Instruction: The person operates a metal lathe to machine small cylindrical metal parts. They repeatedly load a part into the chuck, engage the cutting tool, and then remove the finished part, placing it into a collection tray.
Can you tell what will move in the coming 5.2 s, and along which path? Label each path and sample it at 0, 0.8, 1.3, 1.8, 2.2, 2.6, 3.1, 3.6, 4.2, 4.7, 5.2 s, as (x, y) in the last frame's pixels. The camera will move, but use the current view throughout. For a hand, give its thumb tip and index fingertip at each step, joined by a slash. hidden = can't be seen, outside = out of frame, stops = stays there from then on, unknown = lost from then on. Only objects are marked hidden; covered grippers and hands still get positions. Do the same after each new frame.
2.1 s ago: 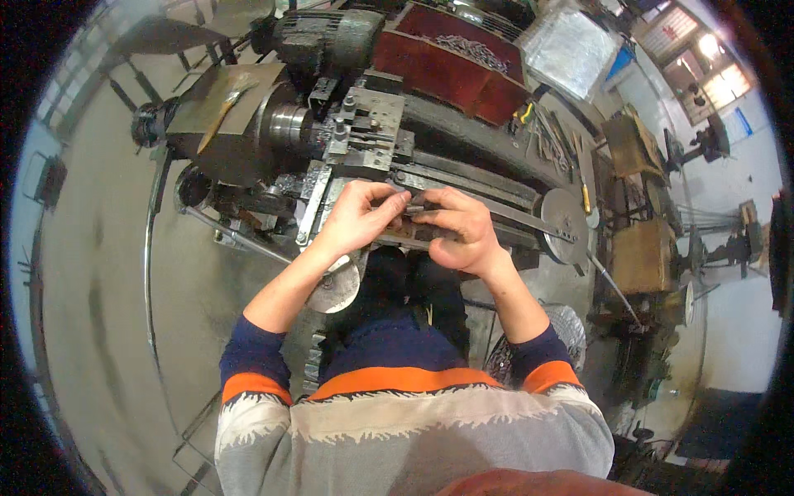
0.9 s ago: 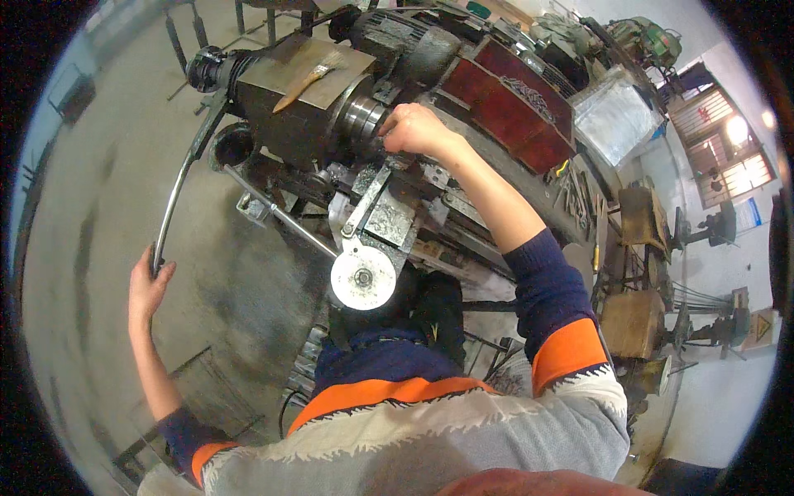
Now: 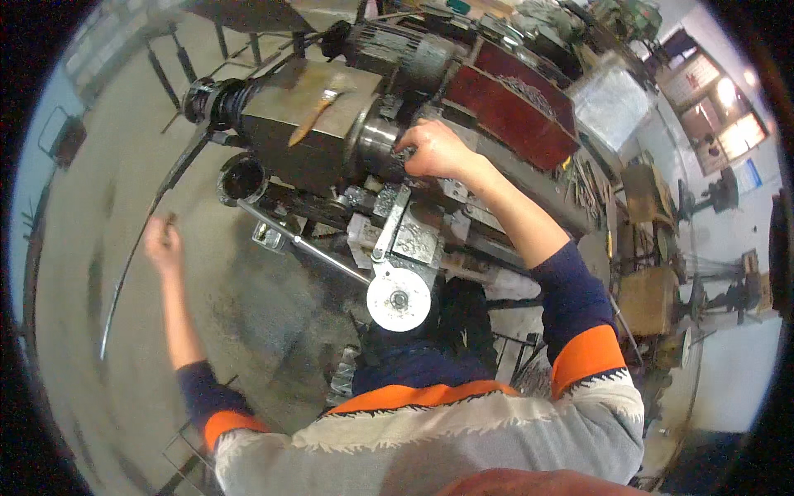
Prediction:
steel lever with pale disc: (305, 244) (305, 244) (311, 253) (313, 253) (307, 249) (289, 305) (286, 309) (285, 315) (294, 316) stops
steel lever with large grey disc: (624, 329) (621, 322) (600, 339) (597, 343) (604, 341) (605, 338) (598, 339) (613, 326) (626, 330) stops
steel lathe tool carriage: (424, 205) (412, 172) (428, 172) (432, 170) (430, 165) (430, 186) (431, 186) (430, 185) (430, 191) stops
left hand: (174, 224)/(169, 216) (237, 215)/(231, 214) (256, 197)/(253, 199) (258, 197)/(254, 200) (245, 196)/(246, 202) (208, 293)/(204, 291) (206, 296)/(199, 290) (206, 311)/(203, 311) (259, 236)/(249, 226) (263, 239)/(254, 232) (139, 240)/(129, 237)
right hand: (418, 164)/(407, 151) (614, 324)/(620, 313) (595, 349)/(600, 351) (589, 354)/(594, 356) (596, 343)/(603, 348) (602, 346)/(605, 349) (589, 357)/(593, 363) (611, 336)/(614, 340) (581, 338)/(593, 329) (600, 303)/(604, 294) (442, 151)/(433, 138)

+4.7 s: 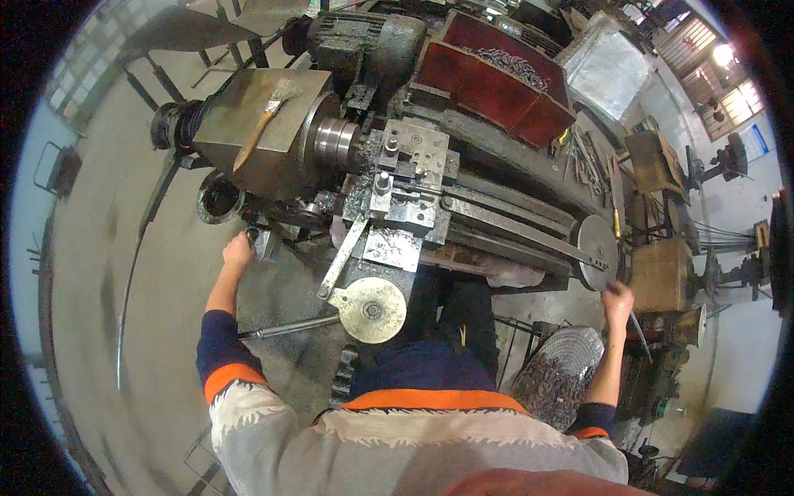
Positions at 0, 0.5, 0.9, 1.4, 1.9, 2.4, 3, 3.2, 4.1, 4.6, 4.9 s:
long curved steel lever: (140, 236) (133, 250) (158, 283) (157, 344) (157, 344) (157, 344) (159, 270) (130, 257) (141, 243) stops
steel lever with large grey disc: (636, 325) (636, 325) (636, 325) (636, 325) (636, 325) (636, 325) (636, 325) (636, 325) (636, 325) (620, 318) (604, 326)
small metal cylinder: hidden hidden hidden (343, 165) (381, 196) (365, 141) (366, 144) (366, 144) hidden hidden hidden
left hand: (252, 246)/(243, 240) (129, 269)/(120, 267) (170, 313)/(164, 331) (247, 213)/(260, 217) (383, 190)/(379, 205) (161, 262)/(156, 263) (160, 318)/(153, 315) (119, 295)/(116, 290) (227, 247)/(223, 238) (201, 313)/(205, 316) (197, 297)/(198, 295)
right hand: (606, 290)/(610, 280) (406, 143)/(396, 129) (360, 143)/(368, 136) (377, 193)/(353, 168) (403, 225)/(386, 208) (376, 148)/(374, 143) (375, 150)/(371, 143) (374, 153)/(384, 147) (602, 258)/(605, 243) (614, 316)/(618, 316) (597, 338)/(601, 337)

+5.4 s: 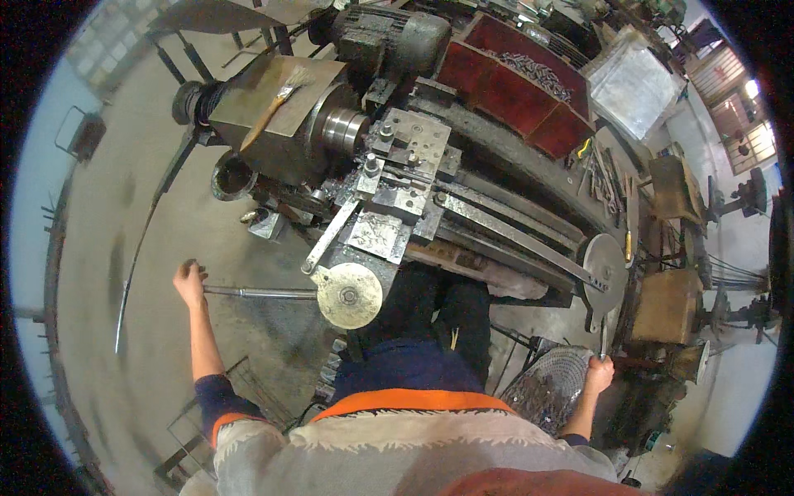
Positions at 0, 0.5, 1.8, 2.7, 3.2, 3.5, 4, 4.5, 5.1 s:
long curved steel lever: (150, 213) (150, 213) (150, 213) (150, 213) (180, 224) stops
steel lever with pale disc: (254, 293) (277, 240) (284, 244) stops
steel lever with large grey disc: (604, 347) (611, 349) (637, 341) stops
small metal cylinder: hidden hidden hidden hidden hidden (414, 197) (499, 310) (512, 314) (513, 314)
left hand: (193, 264)/(195, 261) (238, 179)/(233, 173) (253, 217)/(244, 216) (197, 204)/(191, 196) (191, 267)/(170, 266) (223, 261)/(213, 241) (488, 315)/(505, 300) (502, 319)/(514, 308) (503, 319)/(510, 307)
right hand: (596, 359)/(602, 361) (608, 351)/(611, 356) (578, 355)/(596, 348) (471, 162)/(460, 133) (366, 150)/(371, 138) (440, 253)/(419, 217) (518, 361)/(493, 321) (527, 356)/(506, 326) (520, 357)/(507, 324)

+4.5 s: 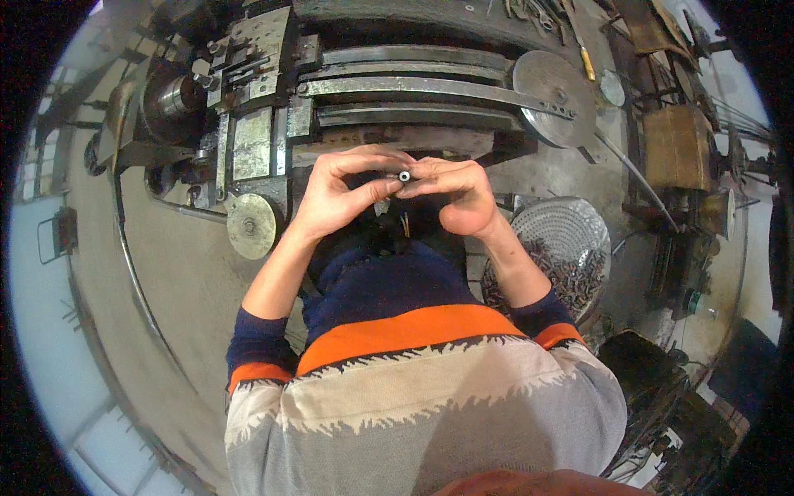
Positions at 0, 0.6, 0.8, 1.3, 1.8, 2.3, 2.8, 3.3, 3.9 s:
small metal cylinder: (404, 176) (407, 176) (392, 160) hidden hidden hidden hidden hidden hidden
left hand: (395, 187)/(407, 168) (396, 186)/(401, 168) (332, 194)/(334, 171) (206, 179)/(203, 170) (225, 170)/(221, 163) (226, 171)/(219, 165) (216, 172)/(214, 166) (212, 172)/(209, 159) (208, 171)/(207, 159)
right hand: (442, 225)/(407, 194) (433, 228)/(412, 190) (416, 202)/(401, 174) outside (566, 106)/(570, 87) (593, 181)/(598, 173) (579, 213)/(593, 198) (558, 252)/(562, 249) (537, 247)/(540, 245)

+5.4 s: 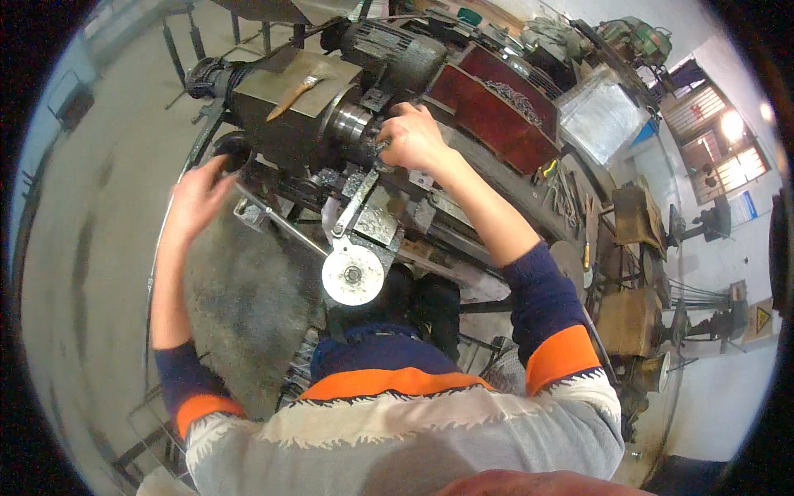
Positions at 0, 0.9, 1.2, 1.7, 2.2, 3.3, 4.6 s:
long curved steel lever: (174, 198) (129, 191) (138, 181) (159, 165) stops
steel lever with pale disc: (285, 223) (285, 223) (285, 223) (285, 223) (285, 223) (280, 229) (253, 276)
steel lever with large grey disc: (601, 339) (601, 339) (601, 339) (601, 339) (597, 333) (564, 356) (567, 357)
steel lathe tool carriage: (395, 186) (395, 186) (395, 186) (395, 186) (395, 186) (409, 154) (406, 169)
left hand: (231, 178)/(225, 158) (108, 221)/(107, 220) (113, 220)/(110, 217) (241, 215)/(232, 213) (223, 213)/(215, 206) (237, 170)/(237, 175) (188, 264)/(186, 263)
right hand: (394, 155)/(386, 144) (387, 151)/(380, 140) (386, 153)/(380, 144) (470, 192)/(467, 164) (583, 320)/(594, 305) (555, 374)/(560, 379) (559, 374)/(563, 381)

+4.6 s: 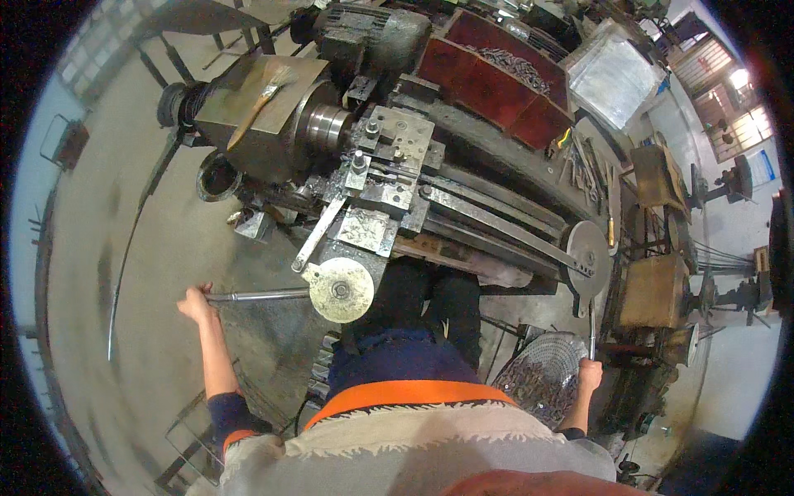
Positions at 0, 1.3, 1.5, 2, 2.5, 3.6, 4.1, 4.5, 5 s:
long curved steel lever: (138, 213) (138, 213) (138, 213) (138, 213) (141, 201) (150, 244) (150, 244) (160, 237) (139, 219)
steel lever with large grey disc: (592, 345) (616, 325) (620, 336) (620, 336) (620, 336) (620, 336) (620, 336) (620, 336) hidden
small metal cylinder: hidden hidden hidden hidden hidden (361, 146) (350, 149) (348, 128) (354, 127)
steel lathe tool carriage: (390, 165) (377, 189) stops
left hand: (195, 286)/(193, 285) (196, 251)/(189, 247) (233, 223)/(222, 216) (250, 224)/(243, 222) (166, 202)/(158, 196) (344, 143)/(369, 158) (306, 179)/(308, 176) (161, 274)/(151, 274) (122, 260)/(122, 255)
right hand: (585, 361)/(589, 367) (607, 333)/(625, 328) (575, 340)/(594, 334) (588, 314)/(595, 303) (425, 135)/(414, 115) (378, 187)/(360, 159) (370, 162)/(358, 148) (354, 137)/(360, 132) (356, 136)/(364, 131)

